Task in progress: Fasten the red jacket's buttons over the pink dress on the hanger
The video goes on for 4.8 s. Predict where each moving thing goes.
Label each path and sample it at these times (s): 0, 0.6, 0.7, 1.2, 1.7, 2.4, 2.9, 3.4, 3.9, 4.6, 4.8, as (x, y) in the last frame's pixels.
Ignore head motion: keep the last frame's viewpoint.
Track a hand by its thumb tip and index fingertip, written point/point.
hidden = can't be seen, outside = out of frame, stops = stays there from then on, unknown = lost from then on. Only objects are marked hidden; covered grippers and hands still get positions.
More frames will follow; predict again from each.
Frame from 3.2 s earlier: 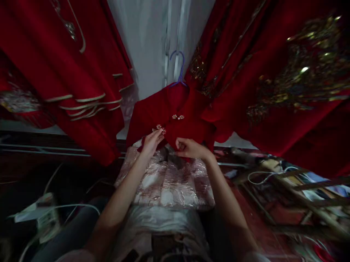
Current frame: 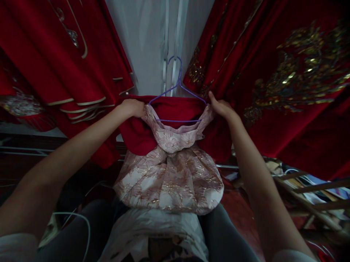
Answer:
red jacket: (174, 111) (142, 140) stops
left hand: (147, 112)/(144, 109) (142, 106)/(144, 105) (137, 107)/(139, 107) (155, 131)/(153, 135) (174, 130)/(174, 132) (170, 132)/(171, 134) (173, 132)/(174, 135) (161, 118)/(162, 119) (129, 114)/(131, 115) (150, 99)/(150, 103) (135, 108)/(137, 106)
right hand: (209, 93)/(210, 104) (219, 106)/(216, 106) (223, 109)/(220, 110) (201, 131)/(199, 131) (218, 115)/(216, 116) (227, 117)/(226, 118) (216, 107)/(216, 108) unknown

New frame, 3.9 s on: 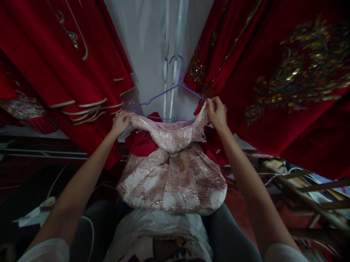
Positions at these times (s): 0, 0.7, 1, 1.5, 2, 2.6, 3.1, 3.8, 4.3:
red jacket: (142, 142) (142, 142) (142, 142) (143, 136) (161, 120) (169, 115) (170, 113) (173, 109) (173, 110)
pink brocade dress: (172, 170) (173, 170) (173, 170) (173, 170) (174, 170) (174, 182) stops
left hand: (131, 115)/(133, 116) (151, 99)/(151, 104) (137, 108)/(139, 107) (140, 112)/(139, 114) (161, 97)/(160, 99) (164, 110)/(163, 109) stops
right hand: (209, 99)/(208, 105) (208, 101)/(207, 106) (208, 101)/(207, 106) (208, 101)/(207, 106) (209, 102)/(207, 106) (198, 110)/(201, 111) unknown

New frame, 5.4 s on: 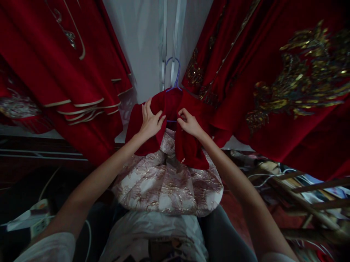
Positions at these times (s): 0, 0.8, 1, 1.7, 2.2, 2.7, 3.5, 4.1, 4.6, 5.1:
left hand: (165, 117)/(164, 115) (173, 129)/(171, 127) (173, 129)/(173, 127) (175, 129)/(175, 128) (176, 131)/(176, 130) (175, 131)/(175, 132) (172, 127)/(176, 136) (167, 140)/(168, 136) (161, 137)/(157, 133) (160, 135)/(159, 132)
right hand: (178, 119)/(179, 117) (178, 128)/(178, 123) (179, 127)/(178, 123) (180, 128)/(178, 121) (180, 128)/(179, 122) (179, 129)/(177, 122) (188, 135)/(186, 124) (169, 150)/(173, 143) (169, 137)/(172, 133) (163, 134)/(163, 131)

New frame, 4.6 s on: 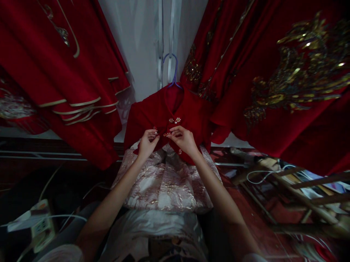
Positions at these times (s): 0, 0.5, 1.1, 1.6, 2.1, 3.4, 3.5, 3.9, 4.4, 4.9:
left hand: (159, 136)/(156, 132) (158, 134)/(157, 131) (157, 135)/(157, 131) (156, 136)/(156, 133) (148, 149)/(147, 145) (152, 147)/(151, 146) (151, 148)/(151, 145) (150, 148)/(149, 144) (153, 149)/(152, 147) (153, 148)/(152, 149)
right hand: (168, 136)/(170, 132) (161, 133)/(161, 130) (162, 132)/(162, 130) (161, 133)/(160, 130) (171, 150)/(172, 146) (153, 146)/(154, 145) (154, 145)/(155, 144) (157, 147)/(157, 145) (159, 148)/(161, 146) (157, 150)/(159, 147)

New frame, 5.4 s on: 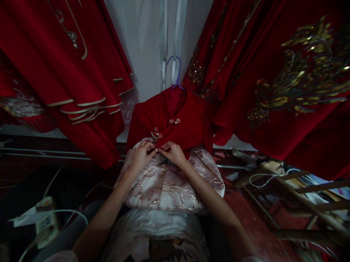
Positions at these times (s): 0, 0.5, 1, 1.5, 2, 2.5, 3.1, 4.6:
red jacket: (172, 120) (172, 120) (172, 121) (173, 121) (173, 121) (175, 122) (176, 122) (176, 105)
left hand: (156, 150)/(154, 149) (157, 150)/(155, 150) (158, 140)/(157, 139) (160, 134)/(162, 132) (161, 134)/(162, 133) (175, 125)/(178, 120) (180, 123)/(179, 122) (155, 107)/(150, 107)
right hand: (160, 150)/(161, 148) (159, 150)/(161, 149) (170, 158)/(171, 155) (175, 161)/(176, 157) (174, 162)/(175, 158) (177, 164)/(174, 162) (176, 161)/(174, 159) (200, 105)/(207, 105)

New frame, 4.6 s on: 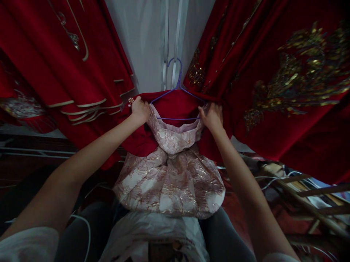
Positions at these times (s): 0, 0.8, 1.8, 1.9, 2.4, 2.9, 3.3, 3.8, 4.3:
red jacket: (175, 107) (145, 140) stops
left hand: (154, 109)/(150, 108) (150, 108)/(150, 111) (144, 126)/(144, 130) (155, 126)/(156, 130) (178, 131)/(178, 131) (177, 135)/(179, 134) (177, 134)/(179, 134) (171, 127)/(174, 128) (129, 115)/(130, 118)
right hand: (200, 107)/(207, 106) (212, 106)/(211, 104) (213, 127)/(211, 127) (204, 132)/(202, 133) (214, 131)/(212, 132) (226, 120)/(223, 121) (206, 105)/(204, 107) (203, 110)/(202, 115) (206, 106)/(206, 114)

